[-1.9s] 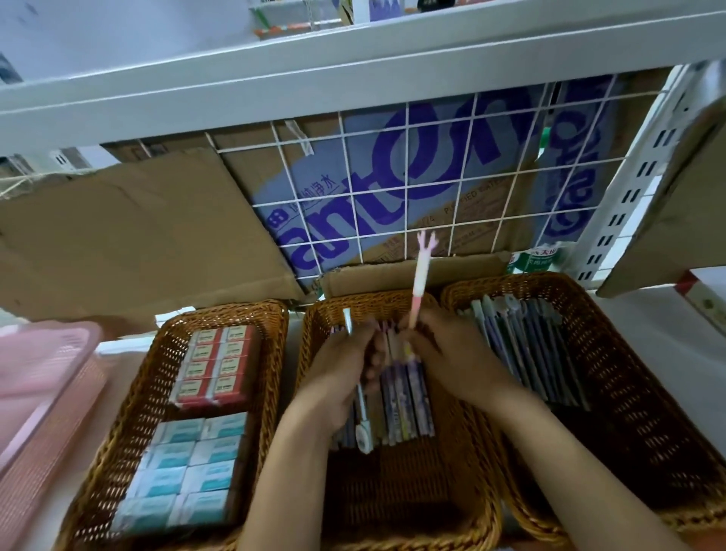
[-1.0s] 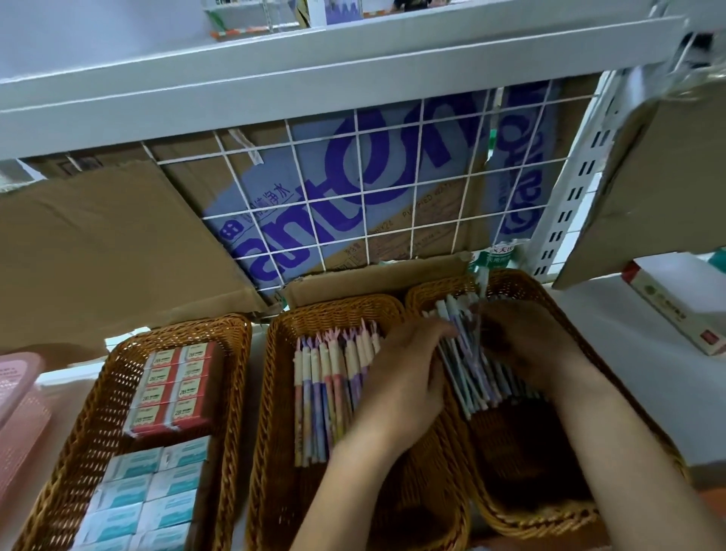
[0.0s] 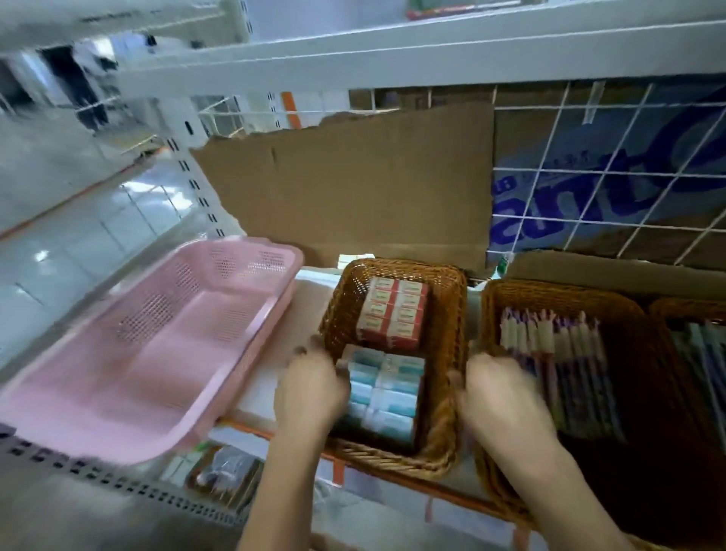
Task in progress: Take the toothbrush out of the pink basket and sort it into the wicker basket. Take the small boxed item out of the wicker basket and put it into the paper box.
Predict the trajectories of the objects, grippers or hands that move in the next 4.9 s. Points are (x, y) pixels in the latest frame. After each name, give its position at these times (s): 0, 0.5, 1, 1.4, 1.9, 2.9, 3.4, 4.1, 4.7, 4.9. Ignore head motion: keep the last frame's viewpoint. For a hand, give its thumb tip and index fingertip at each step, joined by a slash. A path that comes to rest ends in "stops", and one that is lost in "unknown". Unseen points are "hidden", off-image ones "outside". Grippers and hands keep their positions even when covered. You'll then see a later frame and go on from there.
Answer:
wicker basket of erasers: (391, 364) (380, 364) (439, 368) outside outside outside outside outside outside outside
left hand: (338, 356)/(317, 342) (313, 363)/(307, 368) (352, 338)/(344, 348) (697, 474)/(677, 484) outside outside outside outside outside outside
right hand: (449, 353)/(456, 361) (442, 364)/(455, 329) (545, 388)/(557, 348) outside unknown

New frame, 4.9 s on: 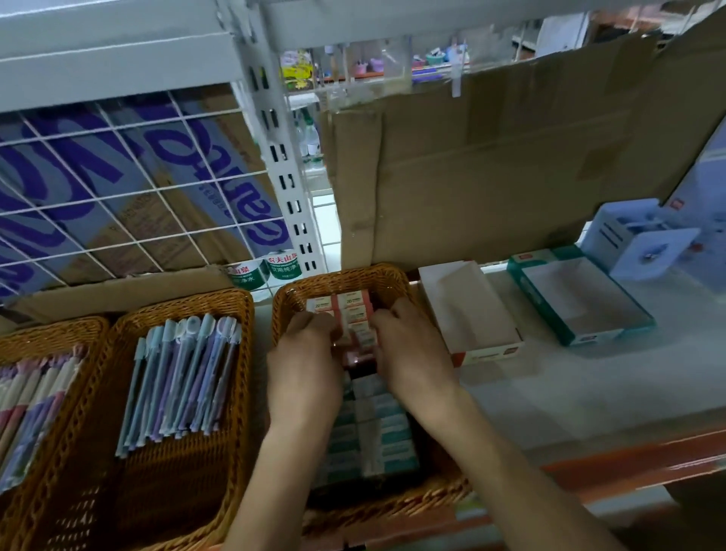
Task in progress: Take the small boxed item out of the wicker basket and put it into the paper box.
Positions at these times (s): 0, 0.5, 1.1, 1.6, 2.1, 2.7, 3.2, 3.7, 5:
white and red paper box: (468, 311) (468, 311) (468, 311) (475, 335) (522, 392) (527, 386) stops
red and white eraser: (331, 336) (462, 285) hidden hidden (467, 349) stops
red and white eraser: (363, 335) (503, 275) (457, 279) (462, 294) (502, 343) stops
red and white eraser: hidden hidden hidden hidden hidden hidden (329, 339) (486, 337) hidden
red and white eraser: hidden hidden hidden hidden hidden hidden (355, 333) (512, 334) (514, 355)
left hand: (329, 337)/(338, 319) (462, 281)/(461, 268) (427, 271)/(422, 266) (442, 290)/(438, 285) (477, 359)/(473, 357) (329, 346)/(320, 318) (314, 341)/(322, 332) (478, 332)/(482, 315) (331, 334)/(328, 313)
right hand: (373, 332)/(363, 311) (514, 271)/(503, 263) (464, 266)/(459, 269) (474, 281)/(468, 286) (514, 338)/(506, 339) (371, 324)/(355, 314) (364, 332)/(355, 310) (517, 340)/(500, 326) (371, 316)/(356, 306)

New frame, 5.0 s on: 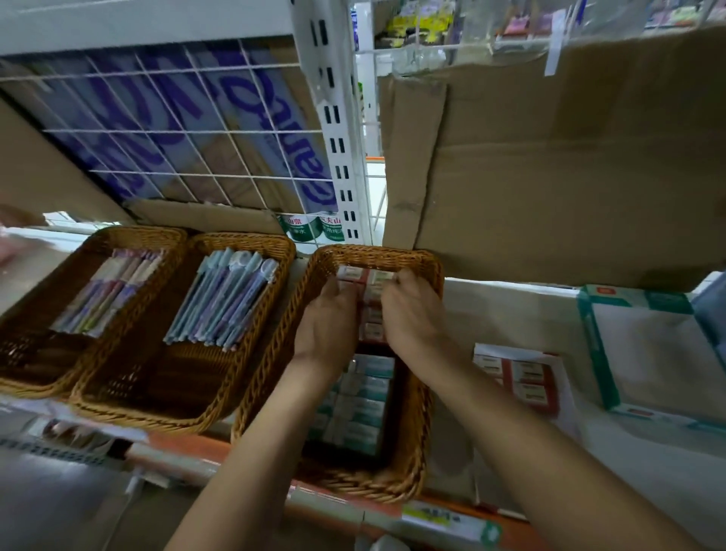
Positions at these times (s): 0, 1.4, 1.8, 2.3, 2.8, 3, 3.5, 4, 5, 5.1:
red and white eraser: (349, 293) (509, 419) (505, 411) (502, 408) (498, 404) stops
red and white eraser: (375, 295) (539, 424) (531, 416) hidden hidden hidden hidden (537, 410) stops
red and white eraser: hidden (354, 275) (354, 275) (354, 275) (358, 277) (386, 273) (500, 388) (505, 433) hidden hidden
red and white eraser: hidden (384, 279) (384, 279) (384, 279) (382, 279) (416, 273) (543, 395) (541, 441) hidden hidden
red and white eraser: hidden hidden hidden hidden hidden hidden (385, 334) (385, 334) (370, 331) (368, 333)
left hand: (351, 305)/(356, 284) (516, 406)/(513, 389) (500, 403)/(501, 373) (397, 303)/(404, 286) (346, 271)/(355, 259) (380, 277)/(379, 268) (511, 396)/(508, 373) (504, 426)/(504, 396) (348, 328)/(345, 299) (348, 332)/(344, 298)
right hand: (392, 301)/(383, 286) (559, 425)/(533, 402) (547, 440)/(542, 434) (440, 321)/(429, 314) (403, 273)/(391, 271) (427, 272)/(417, 258) (548, 404)/(535, 383) (546, 438)/(523, 412) (379, 322)/(369, 316) (381, 327)/(368, 312)

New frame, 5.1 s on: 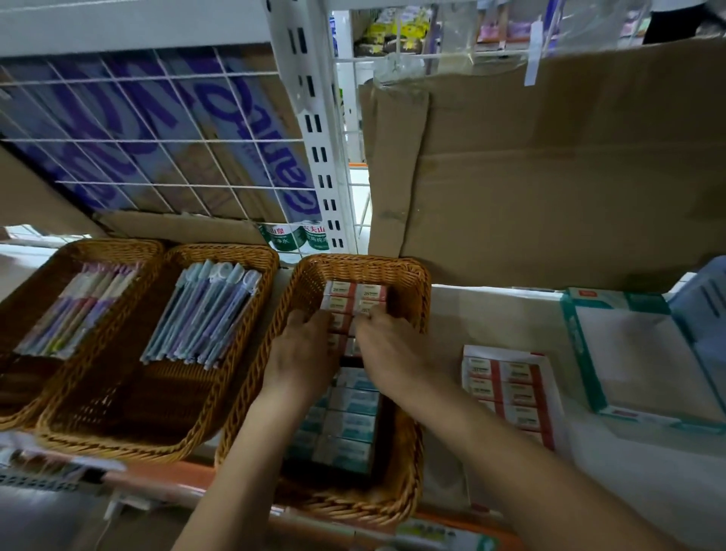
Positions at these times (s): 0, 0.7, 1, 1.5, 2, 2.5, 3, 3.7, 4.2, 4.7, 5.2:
red and white eraser: (336, 343) (390, 335) (503, 423) (502, 454) (493, 462) stops
red and white eraser: (356, 345) (435, 335) (550, 432) (542, 461) (544, 465) (547, 470) (551, 475) stops
red and white eraser: hidden hidden hidden hidden hidden (338, 325) (400, 329) (495, 479) (488, 482) stops
red and white eraser: hidden hidden hidden hidden hidden (360, 328) (452, 332) (542, 487) (532, 491) hidden hidden
left hand: (336, 345)/(331, 309) (382, 341)/(388, 312) (507, 416)/(513, 380) (487, 444)/(490, 420) (398, 349)/(402, 324) (325, 326)/(333, 304) (398, 332)/(399, 305) (501, 476)/(511, 459) (474, 453)/(482, 435) (442, 358)/(449, 342) (341, 342)/(326, 324)
right hand: (369, 338)/(355, 323) (430, 341)/(422, 324) (535, 441)/(521, 414) (539, 463)/(522, 446) (434, 356)/(421, 343) (373, 332)/(361, 305) (443, 335)/(434, 318) (547, 468)/(526, 459) (531, 463)/(512, 451) (458, 356)/(449, 349) (374, 329)/(369, 332)

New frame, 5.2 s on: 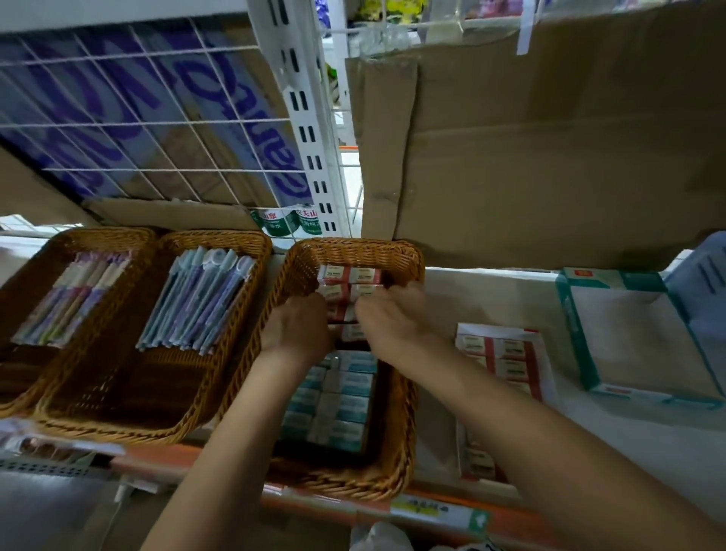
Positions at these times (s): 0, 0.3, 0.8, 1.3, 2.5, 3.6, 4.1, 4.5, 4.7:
red and white eraser: (331, 293) (332, 292) (338, 295) (472, 321) (475, 339) stops
red and white eraser: (363, 293) (359, 295) (364, 295) (515, 325) hidden hidden hidden hidden hidden
red and white eraser: hidden hidden hidden (342, 273) (342, 273) (380, 271) (489, 347) (484, 360) (480, 360)
red and white eraser: hidden hidden hidden (373, 277) (373, 277) (415, 272) (529, 353) (516, 365) (513, 364)
left hand: (335, 326)/(320, 308) (331, 319)/(317, 296) (333, 292)/(327, 284) (473, 315)/(471, 298) (439, 301)/(438, 292) (379, 272)/(377, 261) (492, 335)/(493, 323) (487, 346)/(487, 328) (488, 351)/(483, 326)
right hand: (367, 312)/(362, 316) (368, 300)/(365, 293) (374, 296)/(371, 277) (504, 327)/(511, 323) (472, 324)/(466, 320) (418, 273)/(414, 264) (520, 344)/(521, 351) (516, 360)/(504, 352) (498, 348)/(492, 343)

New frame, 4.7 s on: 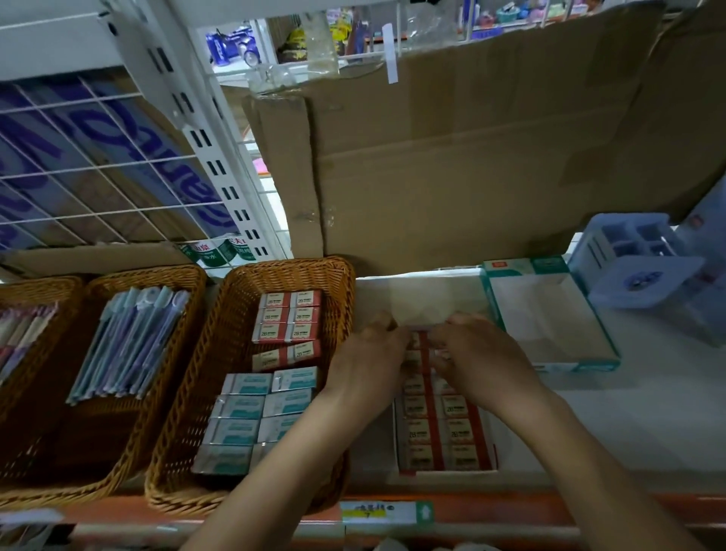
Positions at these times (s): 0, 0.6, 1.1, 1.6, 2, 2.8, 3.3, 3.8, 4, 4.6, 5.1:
red and white eraser: (269, 359) (272, 357) (273, 335) (404, 354) (418, 379) hidden hidden (410, 381) hidden hidden hidden
red and white eraser: (303, 352) (296, 353) (299, 324) (445, 350) (452, 378) (452, 379) (452, 379) hidden hidden hidden hidden
red and white eraser: (270, 333) (270, 333) (270, 333) (270, 333) (270, 333) (272, 333) (276, 346) (369, 351) (412, 385) (415, 403) hidden
red and white eraser: (303, 332) (303, 332) (303, 332) (303, 332) (303, 332) (297, 331) (304, 345) (417, 349) (454, 385) (450, 401) hidden
left hand: (416, 349)/(412, 327) (284, 349)/(273, 340) (272, 327)/(272, 324) (407, 355)/(409, 340) (422, 365)/(424, 360) (274, 332)/(273, 302) (267, 337)/(275, 322) (375, 353)/(376, 334) (420, 388)/(420, 368) (415, 386)/(421, 362) (272, 328)/(271, 297)
right hand: (425, 345)/(421, 341) (304, 329)/(295, 336) (300, 323)/(291, 311) (432, 349)/(424, 341) (451, 375)/(444, 372) (305, 328)/(292, 315) (307, 343)/(298, 324) (398, 358)/(396, 344) (442, 389)/(432, 378) (420, 380)/(414, 369) (306, 313)/(299, 304)

